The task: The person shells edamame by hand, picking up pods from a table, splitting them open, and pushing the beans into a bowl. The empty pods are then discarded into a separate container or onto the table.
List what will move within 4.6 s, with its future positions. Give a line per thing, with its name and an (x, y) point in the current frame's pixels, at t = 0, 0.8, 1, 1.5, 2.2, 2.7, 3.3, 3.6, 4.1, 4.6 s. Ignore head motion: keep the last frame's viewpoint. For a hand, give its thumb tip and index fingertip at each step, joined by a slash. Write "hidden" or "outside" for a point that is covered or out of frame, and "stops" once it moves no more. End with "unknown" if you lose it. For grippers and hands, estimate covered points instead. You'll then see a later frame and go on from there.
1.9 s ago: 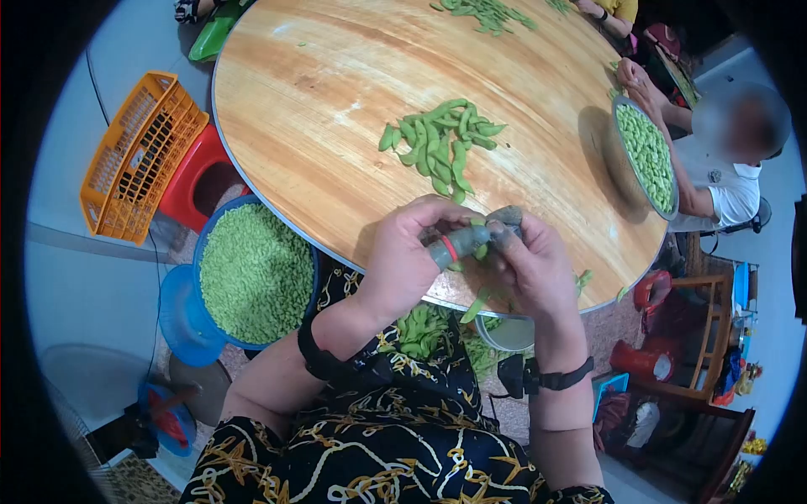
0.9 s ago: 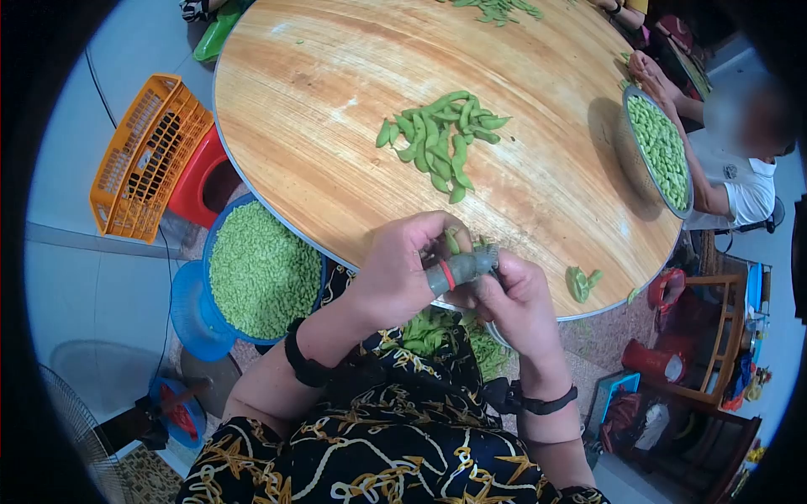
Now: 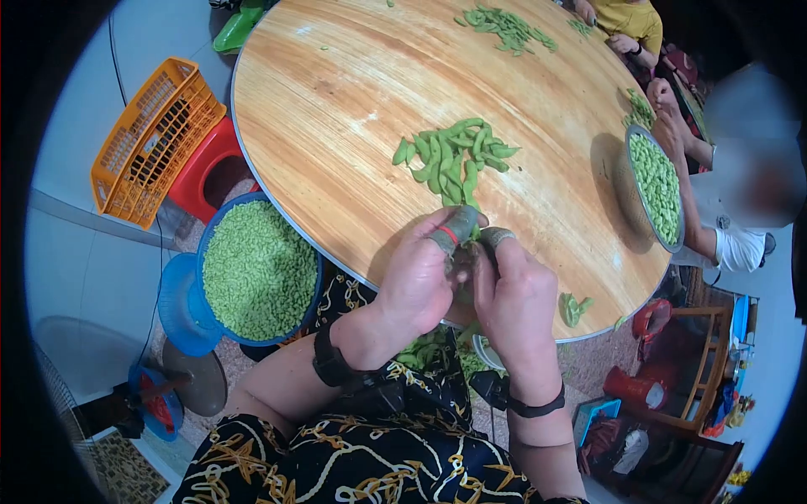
green edamame pod: (474, 233) (449, 265) (442, 273) (440, 309) hidden hidden hidden hidden hidden hidden
green edamame pod: hidden hidden hidden hidden (473, 203) (493, 220) (493, 210) (490, 220) (483, 238) (475, 261)
left hand: (460, 218)/(475, 218) (461, 277)/(458, 263) (438, 254)/(441, 246) (449, 290)/(449, 271) (451, 278)/(456, 259) (457, 322)/(476, 283) (439, 236)/(448, 219) (467, 266)/(487, 243) (478, 258)/(473, 265) (469, 273)/(466, 265)
right hand: (479, 251)/(490, 252) (472, 277)/(463, 292) (452, 279)/(453, 279) (454, 300)/(441, 300) (483, 218)/(500, 213) (469, 298)/(476, 282) (494, 229)/(513, 229) (490, 267)/(501, 260) (511, 280)/(482, 295) (489, 285)/(473, 298)

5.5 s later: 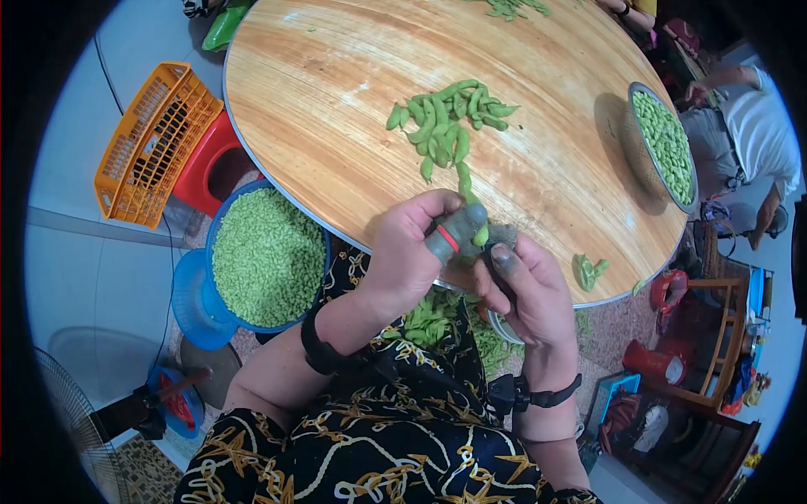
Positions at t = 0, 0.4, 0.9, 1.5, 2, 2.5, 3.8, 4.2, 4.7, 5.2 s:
green edamame pod: (478, 224) (470, 219) (483, 229) (493, 232) hidden hidden hidden hidden hidden hidden
green edamame pod: (464, 178) (464, 178) (464, 178) (464, 178) (464, 178) (464, 178) (456, 213) (442, 214) (461, 232) (458, 283)
left hand: (468, 214)/(474, 216) (483, 236)/(481, 227) (470, 238)/(477, 221) (466, 242)/(465, 221) (477, 235)/(484, 247) (394, 188)/(409, 166) (455, 206)/(457, 209) (473, 232)/(463, 216) (462, 242)/(464, 202) (423, 225)/(428, 207)
right hand: (499, 246)/(477, 254) (485, 251)/(471, 257) (505, 246)/(492, 261) (516, 232)/(509, 232) (487, 240)/(491, 233) (509, 224)/(506, 221) (479, 231)/(466, 248) (486, 231)/(481, 236) (494, 212)/(488, 209) (480, 243)/(463, 255)

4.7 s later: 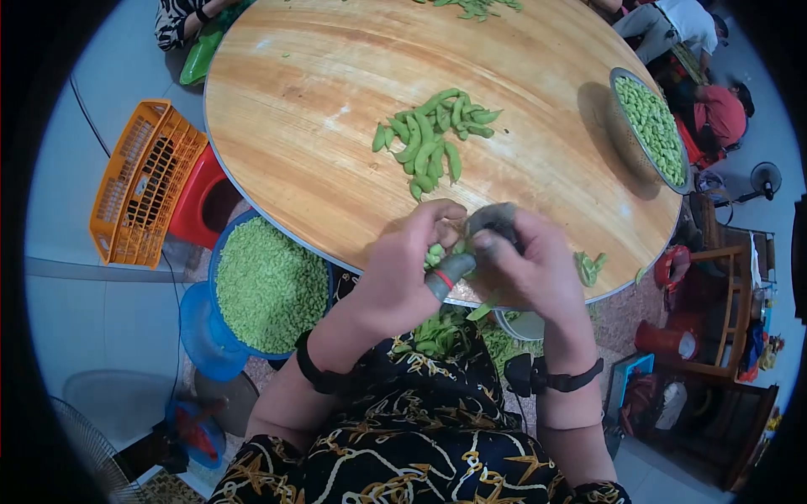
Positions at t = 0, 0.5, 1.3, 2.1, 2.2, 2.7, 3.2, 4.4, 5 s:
green edamame pod: (458, 248) (459, 302) hidden hidden hidden hidden hidden hidden hidden
green edamame pod: hidden hidden (472, 241) (453, 266) (434, 238) (408, 204) (412, 221) (459, 234) (460, 234)
left hand: (460, 259)/(458, 219) (419, 250)/(422, 232) (466, 262)/(478, 224) (447, 254)/(456, 243) (459, 258)/(458, 243) (429, 218)/(419, 200) (397, 226)/(415, 204) (453, 238)/(454, 232) (472, 252)/(472, 234)
right hand: (488, 227)/(482, 224) (478, 263)/(462, 276) (486, 236)/(478, 242) (471, 257)/(462, 276) (465, 254)/(453, 268) (442, 215)/(433, 225) (475, 167)/(480, 150) (487, 256)/(474, 281) (482, 251)/(477, 257)

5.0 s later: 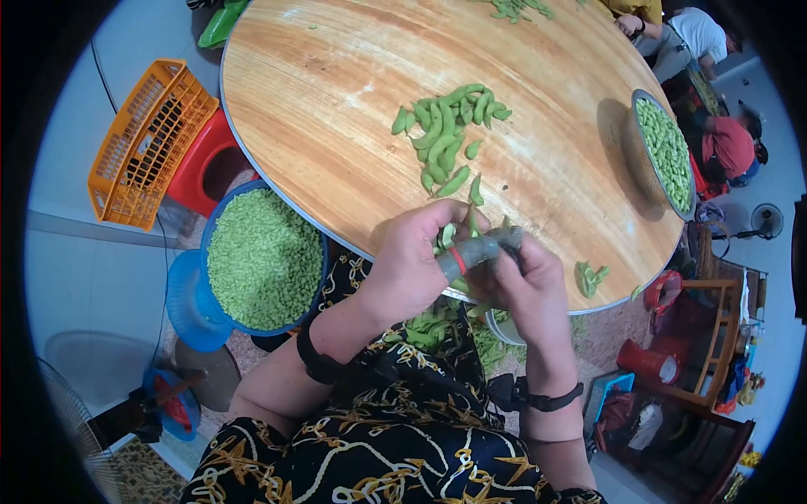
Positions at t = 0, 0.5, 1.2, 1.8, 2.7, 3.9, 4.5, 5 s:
green edamame pod: (474, 228) (480, 238) (497, 239) hidden hidden hidden hidden hidden
green edamame pod: (475, 190) (475, 190) (475, 190) (475, 190) (491, 241) (473, 238) (421, 242) hidden
left hand: (486, 247)/(487, 230) (477, 253)/(483, 194) (472, 241)/(480, 231) (448, 267)/(455, 262) (467, 282)/(475, 254) (484, 259)/(480, 237) (417, 235)/(432, 237) (449, 332)/(449, 316)
right hand: (494, 248)/(488, 253) (497, 238)/(492, 233) (515, 233)/(517, 229) (498, 270)/(494, 271) (491, 272)/(483, 254) (492, 261)/(483, 261) (487, 233)/(481, 235) (475, 197)/(484, 188)

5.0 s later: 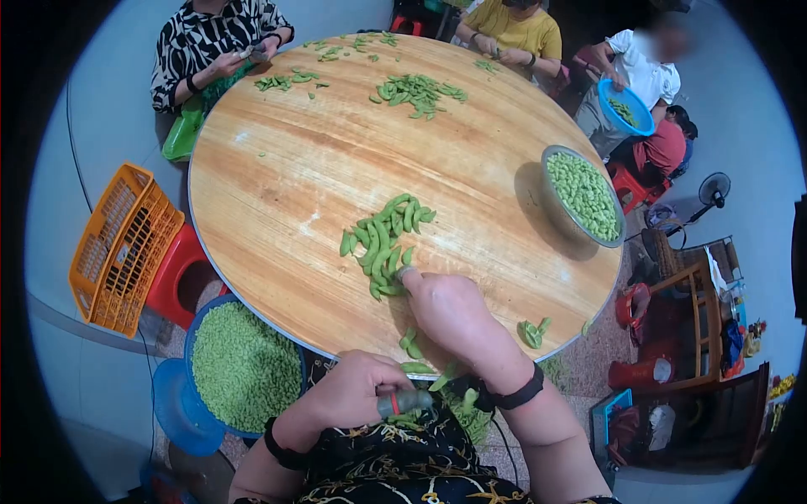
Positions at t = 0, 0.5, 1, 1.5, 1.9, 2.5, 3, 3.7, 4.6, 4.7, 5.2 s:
green edamame pod: (393, 298) (392, 309) (393, 323) (399, 314) (404, 309) (437, 368) hidden hidden hidden hidden hidden
green edamame pod: hidden hidden hidden hidden hidden hidden hidden (400, 316) (399, 328) (392, 322) (381, 334)
left hand: (414, 404)/(412, 392) (400, 326)/(405, 307) (402, 326)/(401, 324) (418, 332)/(407, 322) (401, 330)/(408, 303) (417, 368)/(425, 332) (352, 299)/(352, 291) (388, 306)/(391, 303) (406, 334)/(400, 329) (399, 330)/(394, 324) (374, 338)/(383, 312)
right hand: (414, 296)/(420, 287) (413, 333)/(403, 337) (419, 341)/(420, 360) (426, 337)/(425, 329) (425, 328)/(421, 336) (421, 344)/(418, 342) (401, 308)/(415, 305) (411, 314)/(404, 324) (414, 329)/(405, 339) (409, 325)/(402, 336) (391, 284)/(402, 277)

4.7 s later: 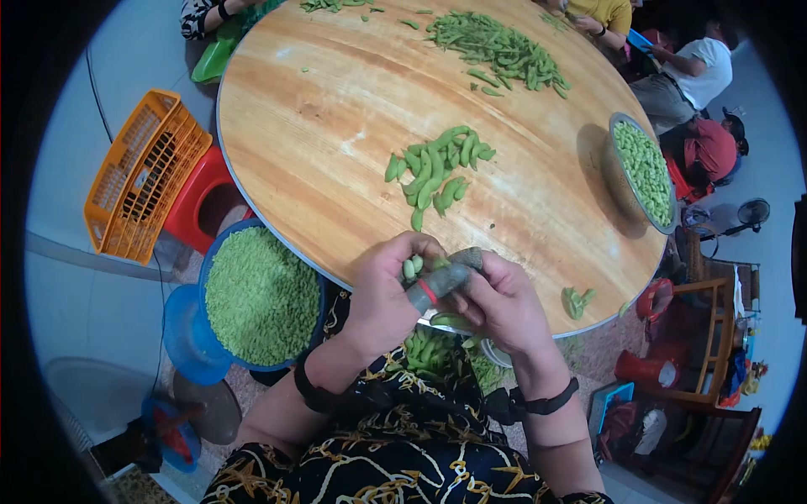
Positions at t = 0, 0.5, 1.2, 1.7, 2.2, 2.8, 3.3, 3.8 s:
green edamame pod: (439, 263) (424, 276) hidden hidden hidden hidden hidden hidden
green edamame pod: hidden hidden hidden hidden (447, 291) (441, 297) (436, 302) (424, 275)
left hand: (446, 274)/(441, 267) (415, 280)/(431, 251) (447, 269)/(451, 264) (447, 270)/(448, 268) (437, 276)/(441, 264) (444, 285)/(438, 265) (413, 291)/(426, 288) (429, 283)/(432, 270)
right hand: (458, 270)/(448, 282) (441, 221)/(454, 214) (461, 283)/(458, 279) (466, 283)/(453, 296) (461, 294)/(447, 305) (448, 290)/(443, 303) (450, 300)/(435, 307) (452, 283)/(442, 299)

